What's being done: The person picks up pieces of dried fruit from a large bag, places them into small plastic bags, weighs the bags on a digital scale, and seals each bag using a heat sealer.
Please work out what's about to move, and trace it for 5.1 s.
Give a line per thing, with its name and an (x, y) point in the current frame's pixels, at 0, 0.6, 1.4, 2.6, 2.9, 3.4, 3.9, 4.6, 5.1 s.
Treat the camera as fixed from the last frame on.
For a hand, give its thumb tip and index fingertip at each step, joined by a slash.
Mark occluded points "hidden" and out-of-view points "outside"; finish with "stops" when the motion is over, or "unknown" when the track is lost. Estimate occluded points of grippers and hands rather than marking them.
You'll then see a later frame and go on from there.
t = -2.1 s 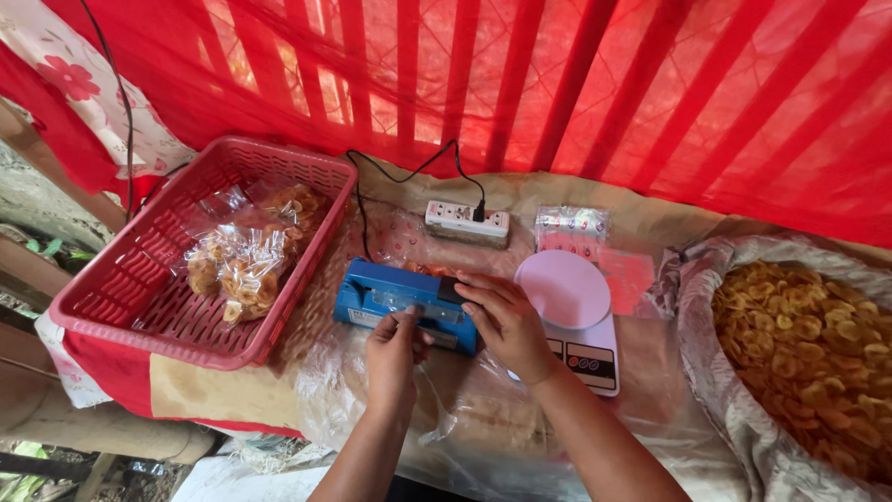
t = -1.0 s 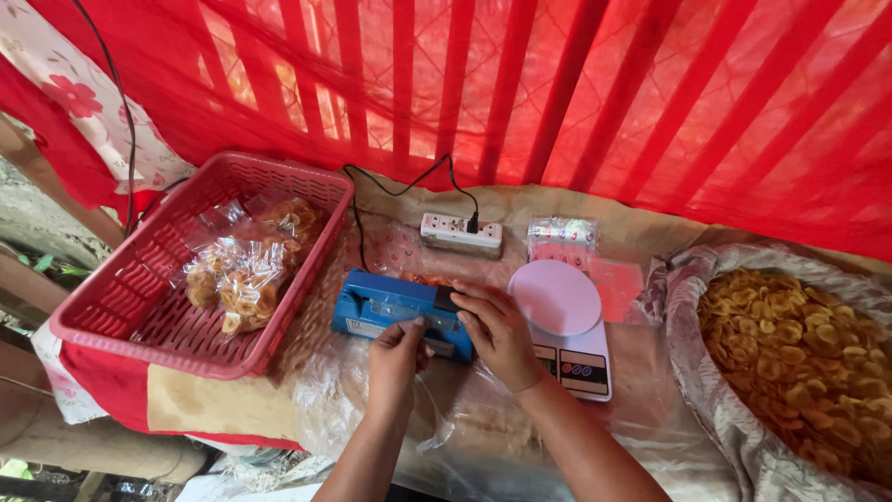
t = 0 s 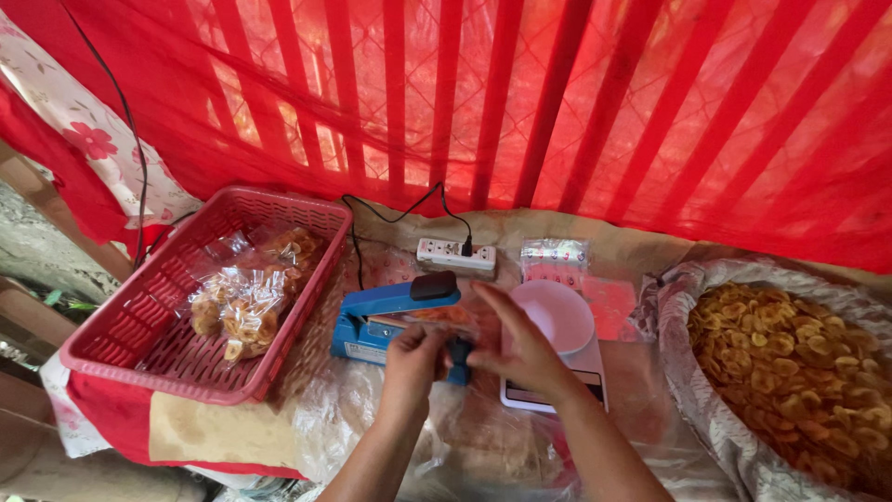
small plastic bag filled with dried fruit: (440, 321) (519, 384) (510, 397) (353, 347) (204, 300) (225, 350) stops
small clear plastic bag: (609, 307) (609, 307) (609, 307) (609, 307) (609, 307) (608, 295) (610, 295) (571, 303) (571, 309)
left hand: (440, 328)/(449, 339) (495, 364)/(493, 334) (495, 381)/(505, 361) (325, 324)/(334, 314) (221, 273)/(169, 252) (484, 382)/(496, 343) (563, 340)/(568, 314) (555, 297)/(545, 274) (550, 295)/(527, 257)
right hand: (469, 353)/(475, 283) (531, 385)/(519, 357) (510, 390)/(501, 371) (512, 409)/(496, 401) (533, 398)/(517, 387) (617, 307)/(622, 287) (619, 301)/(619, 293) (646, 304)/(604, 302) (604, 316)/(606, 315)

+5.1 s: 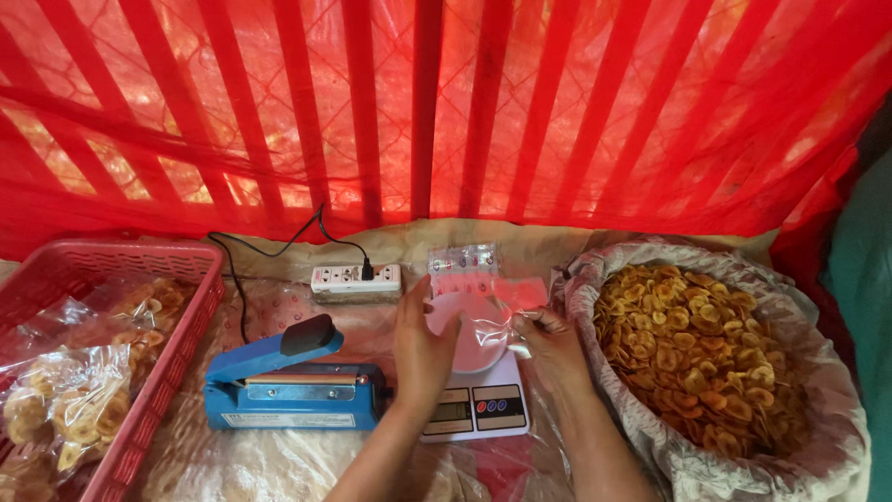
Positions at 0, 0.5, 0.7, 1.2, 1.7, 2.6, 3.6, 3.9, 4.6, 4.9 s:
small clear plastic bag: (482, 325) (494, 346) (493, 347) (500, 357) (515, 350) (487, 333) (528, 343) (513, 344) (486, 334) (480, 326)
handful of dried fruit slices: hidden hidden hidden hidden hidden (721, 347) (550, 303) (519, 327) hidden hidden
left hand: (458, 315)/(428, 278) (491, 340)/(484, 312) (488, 337)/(474, 311) (490, 347)/(482, 324) (495, 356)/(509, 339) (466, 340)/(480, 316) (511, 344)/(524, 319) (507, 336)/(510, 306) (474, 322)/(480, 286) (472, 320)/(476, 283)
right hand: (519, 321)/(521, 319) (497, 356)/(505, 352) (504, 352)/(511, 349) (512, 343)/(512, 344) (539, 359)/(526, 340) (716, 345)/(716, 333) (557, 319)/(549, 294) (521, 337)/(518, 310) (639, 316)/(653, 299) (666, 404)/(658, 360)

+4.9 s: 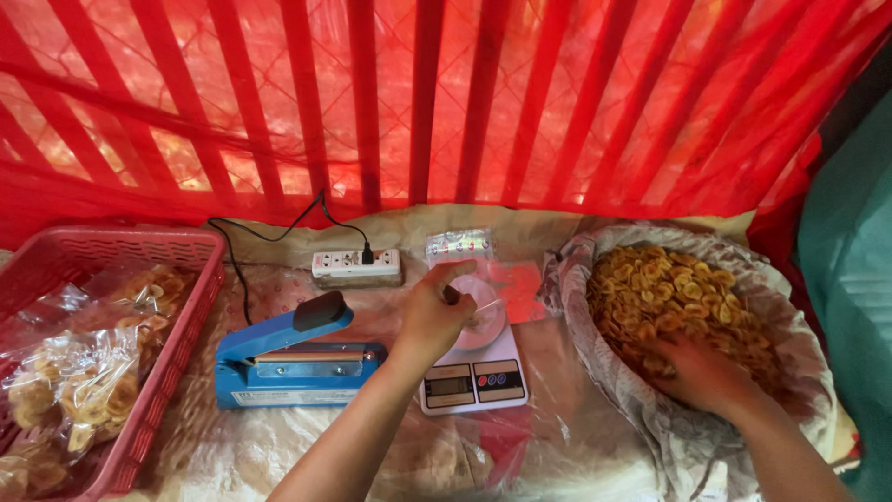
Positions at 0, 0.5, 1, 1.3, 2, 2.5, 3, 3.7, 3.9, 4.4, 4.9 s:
small clear plastic bag: (479, 307) (484, 315) (483, 316) (484, 316) (487, 315) (488, 314) (511, 314) (491, 312) (486, 314) (475, 308) (478, 317)
handful of dried fruit slices: hidden hidden hidden hidden hidden (671, 307) (559, 265) (488, 318) (483, 324) (471, 312) (473, 321)
left hand: (469, 303)/(473, 268) (469, 310)/(474, 277) (474, 310)/(480, 278) (473, 308)/(478, 274) (477, 313)/(483, 277) (477, 313)/(484, 279) (500, 313)/(506, 278) (495, 308)/(493, 279) (479, 303)/(488, 275) (468, 302)/(474, 270) (473, 307)/(477, 278)
right hand: (652, 384)/(643, 343) (662, 363)/(650, 337) (679, 309)/(677, 299) (658, 350)/(653, 317) (643, 339)/(641, 310) (665, 308)/(674, 294) (572, 267)/(564, 255) (508, 304)/(498, 274) (542, 272)/(537, 256) (639, 358)/(649, 325) (663, 335)/(654, 314)

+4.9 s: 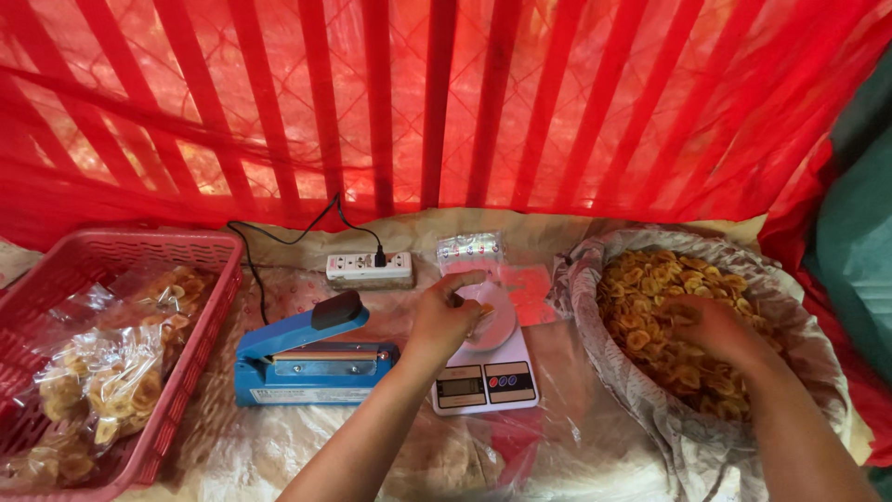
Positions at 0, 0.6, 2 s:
handful of dried fruit slices: (478, 319) (489, 318) (490, 305)
left hand: (479, 305)/(483, 277) (493, 307)/(497, 280) (461, 291)/(476, 275)
right hand: (667, 335)/(659, 315) (646, 295)/(639, 279) (526, 288)/(524, 287)

